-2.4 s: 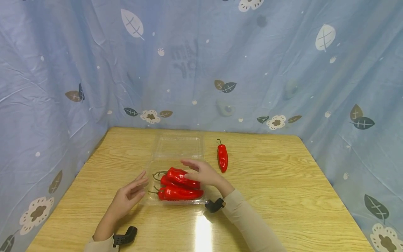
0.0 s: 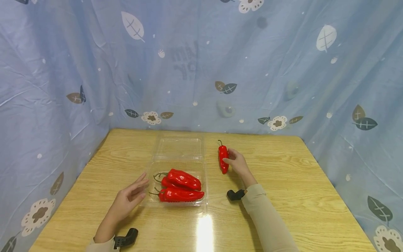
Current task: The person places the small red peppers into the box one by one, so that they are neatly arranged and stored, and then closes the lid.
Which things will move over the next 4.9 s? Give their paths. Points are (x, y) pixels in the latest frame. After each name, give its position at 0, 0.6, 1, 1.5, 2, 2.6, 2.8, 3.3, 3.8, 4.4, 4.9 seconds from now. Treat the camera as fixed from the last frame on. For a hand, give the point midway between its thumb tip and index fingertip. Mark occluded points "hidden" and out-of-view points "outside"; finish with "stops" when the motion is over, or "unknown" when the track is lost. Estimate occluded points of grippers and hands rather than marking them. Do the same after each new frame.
small red pepper: (223, 159) (223, 159) (223, 159) (222, 159) (222, 157) (222, 154) (221, 153) (214, 153) (202, 157) (191, 163) (187, 165)
right hand: (227, 154) (226, 155) (225, 156) (223, 156) (224, 154) (224, 152) (223, 151) (216, 152) (203, 157) (192, 163) (187, 164)

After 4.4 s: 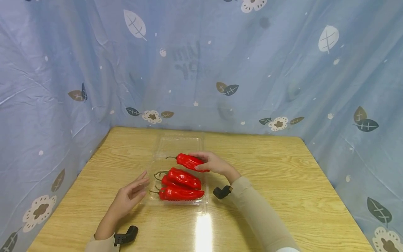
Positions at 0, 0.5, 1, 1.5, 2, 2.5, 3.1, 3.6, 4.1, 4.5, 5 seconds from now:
small red pepper: (191, 162) (187, 164) (184, 167) stops
right hand: (192, 162) (187, 163) (185, 166) (185, 167) (189, 160) (203, 151) (207, 149) (206, 149) stops

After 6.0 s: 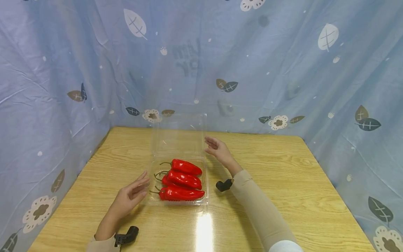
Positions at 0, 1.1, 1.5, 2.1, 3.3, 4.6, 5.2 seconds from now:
clear plastic box's hinged lid: (179, 135) (178, 134) (177, 135) (176, 141) (175, 165) (176, 176) (176, 179)
left hand: (147, 187) (146, 186) (146, 187) (146, 187) (146, 187) (141, 181) (152, 188)
right hand: (206, 143) (207, 146) (208, 149) (209, 157) (210, 168) (206, 179) (202, 187)

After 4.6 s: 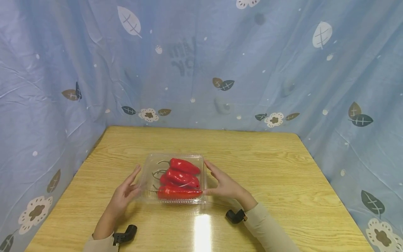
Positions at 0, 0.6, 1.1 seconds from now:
left hand: (139, 179) (150, 187) (150, 189)
right hand: (204, 177) (199, 185) (199, 185)

